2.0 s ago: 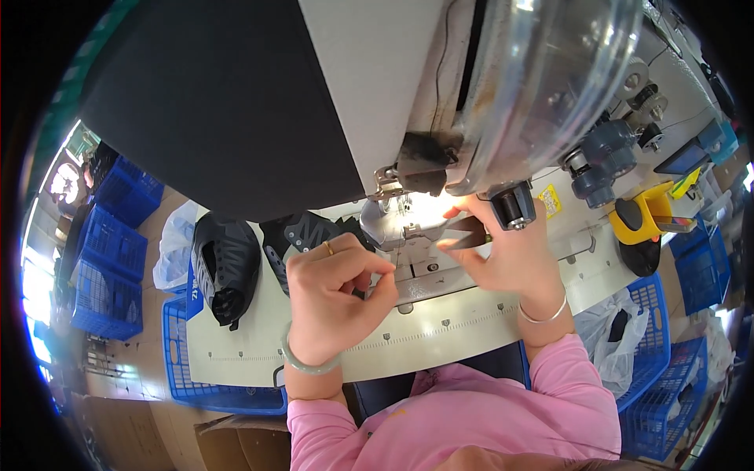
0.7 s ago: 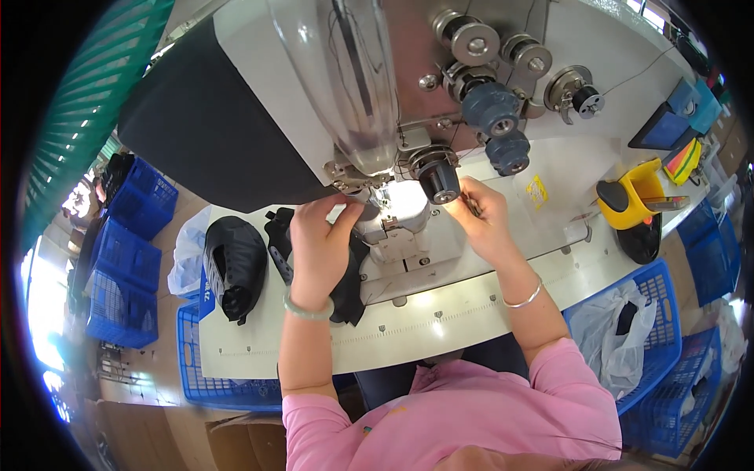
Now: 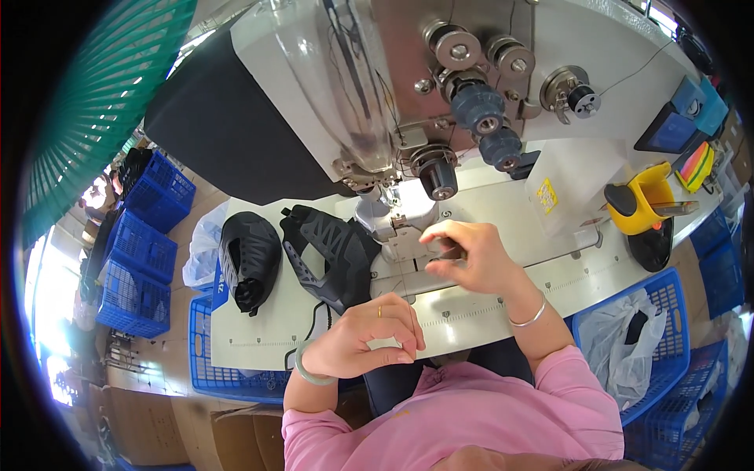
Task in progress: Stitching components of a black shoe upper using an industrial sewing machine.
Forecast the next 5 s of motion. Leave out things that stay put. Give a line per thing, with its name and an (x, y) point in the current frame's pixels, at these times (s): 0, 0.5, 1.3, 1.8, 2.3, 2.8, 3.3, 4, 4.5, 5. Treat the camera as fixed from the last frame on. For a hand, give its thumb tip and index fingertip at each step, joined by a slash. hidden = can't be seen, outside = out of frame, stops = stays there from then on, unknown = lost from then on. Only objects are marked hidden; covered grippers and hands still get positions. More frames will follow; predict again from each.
black shoe upper: (333, 257) (333, 257) (337, 256) (369, 249) (369, 248) (367, 246) (350, 259) (427, 317) (421, 305) (419, 250)
green-handled thread snips: (450, 248) (428, 237) (440, 255) (452, 246) (452, 246) (452, 247) (449, 252) hidden hidden (489, 279)
left hand: (410, 362)/(408, 356) (422, 374)/(419, 367) (330, 252)/(309, 221) (365, 207)/(354, 204) (368, 212)/(353, 191) (363, 199)/(342, 190) (338, 230)/(318, 213) (431, 373)/(435, 368) (426, 376)/(436, 369) (380, 269)/(386, 248)
right hand: (427, 266)/(432, 246) (413, 248)/(424, 234) (426, 266)/(432, 248) (434, 254)/(445, 237) (435, 253)/(445, 237) (434, 255)/(444, 238) (436, 268)/(435, 242) (462, 295)/(444, 253) (467, 297)/(433, 289) (457, 246)/(437, 239)

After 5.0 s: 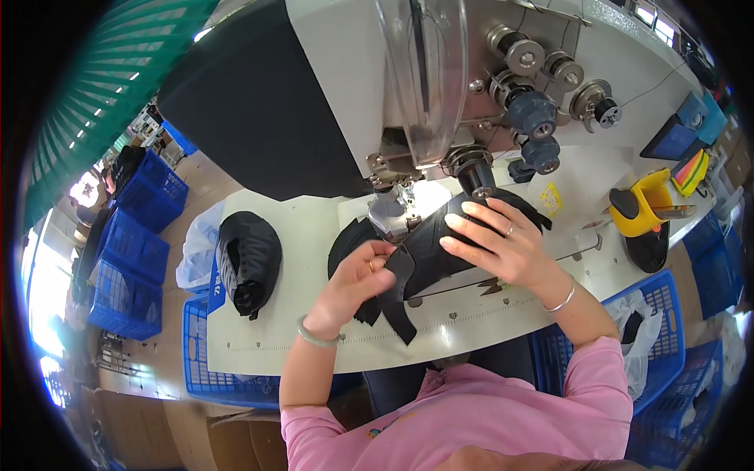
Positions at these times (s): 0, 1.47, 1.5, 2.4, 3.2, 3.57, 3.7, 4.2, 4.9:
left hand: (390, 271)/(394, 249) (410, 260)/(404, 241) (412, 259)/(405, 240) (404, 243)/(402, 227) (406, 242)/(408, 224) (403, 241)/(405, 224) stops
right hand: (468, 248)/(449, 240) (478, 245)/(438, 222) (478, 245)/(437, 222) (466, 234)/(444, 216) (473, 229)/(444, 214) (474, 233)/(441, 215) (473, 232)/(441, 216) (484, 240)/(434, 215) (476, 229)/(435, 216)

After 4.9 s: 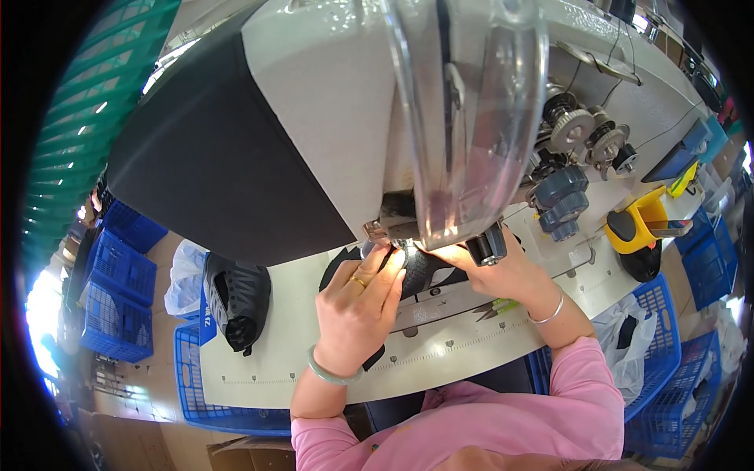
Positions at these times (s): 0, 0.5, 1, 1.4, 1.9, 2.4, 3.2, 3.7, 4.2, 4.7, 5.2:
left hand: (396, 276)/(397, 256) (392, 273)/(393, 256) (394, 279)/(397, 260) (394, 273)/(394, 254) (394, 272)/(394, 255) (392, 270)/(393, 254) (393, 274)/(392, 256) (395, 271)/(393, 255) (373, 293)/(391, 261) (354, 283)/(379, 255) (355, 296)/(387, 264)
right hand: (470, 257)/(428, 248) (470, 257)/(424, 248) (471, 256)/(424, 244) (462, 255)/(440, 246) (432, 296)/(434, 269) (423, 285)/(435, 262) (423, 285)/(435, 263) (424, 281)/(434, 258) (437, 274)/(429, 240) (441, 274)/(445, 244) (437, 269)/(443, 251)

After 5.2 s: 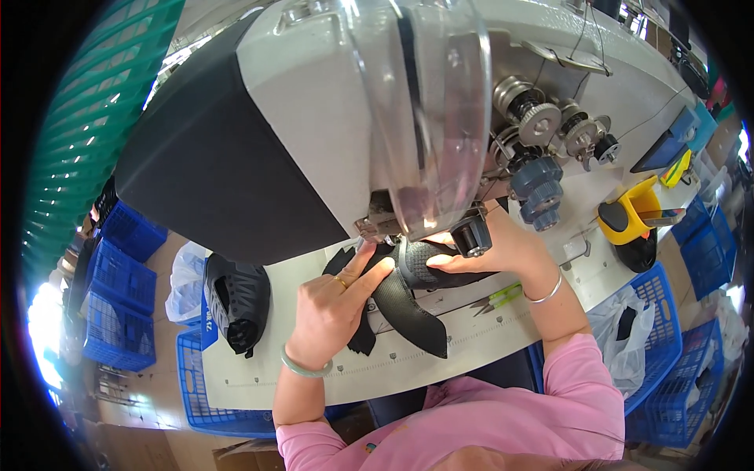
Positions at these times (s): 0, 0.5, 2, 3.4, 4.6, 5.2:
left hand: (353, 295)/(382, 262) (361, 288)/(387, 261) (373, 272)/(383, 254) (381, 279)/(392, 259) (380, 270)/(382, 250) (386, 276)/(394, 258)
right hand: (432, 265)/(437, 248) (430, 254)/(429, 238) (443, 294)/(415, 277) (439, 286)/(422, 267) (446, 280)/(415, 272) (436, 279)/(418, 265)

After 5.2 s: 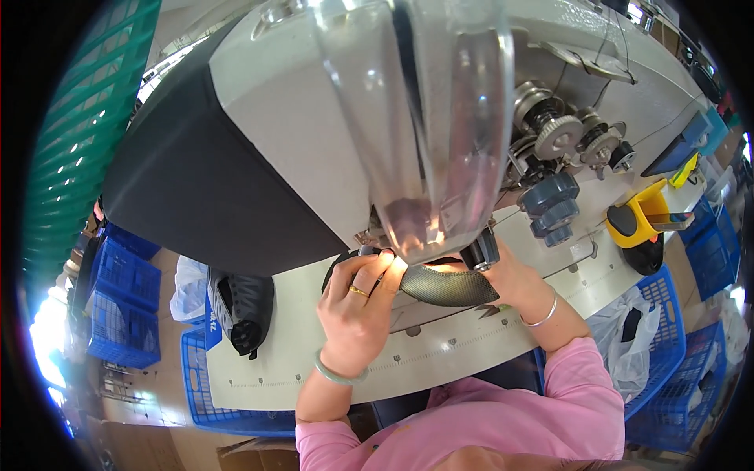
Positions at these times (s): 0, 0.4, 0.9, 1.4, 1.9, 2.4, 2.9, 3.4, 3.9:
left hand: (390, 279)/(398, 262) (384, 276)/(396, 256) (383, 266)/(384, 253) (385, 281)/(394, 265) (381, 281)/(390, 267) (380, 269)/(377, 262) (384, 280)/(393, 267) (378, 284)/(386, 274) (378, 277)/(380, 259)
right hand: (441, 283)/(423, 269) (441, 281)/(426, 269) (443, 280)/(425, 270) (440, 282)/(431, 262) (440, 280)/(428, 258) (446, 276)/(438, 274) (437, 283)/(426, 265) (439, 286)/(418, 271) (437, 286)/(435, 279)

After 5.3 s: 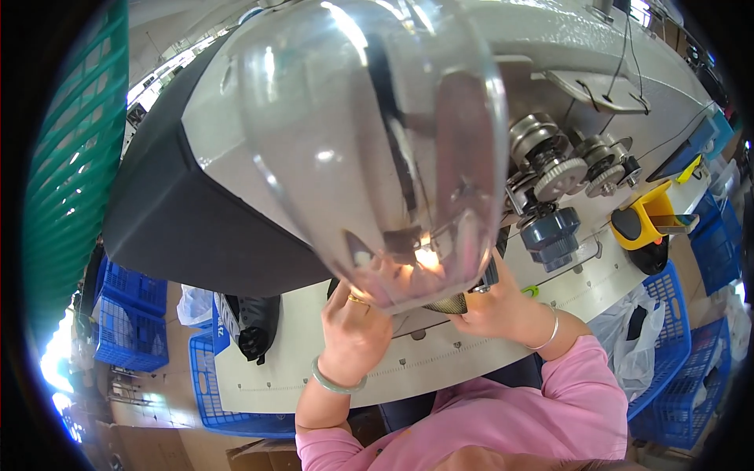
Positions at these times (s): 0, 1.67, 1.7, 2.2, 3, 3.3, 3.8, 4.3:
black shoe upper: (445, 304) (441, 301) (441, 300) (429, 292) (432, 303) (433, 300) (431, 294) (431, 290)
right hand: (449, 300)/(428, 292) (445, 304)/(436, 293) (444, 305)/(436, 294) (438, 304)/(435, 295) (438, 310)/(434, 300) stops

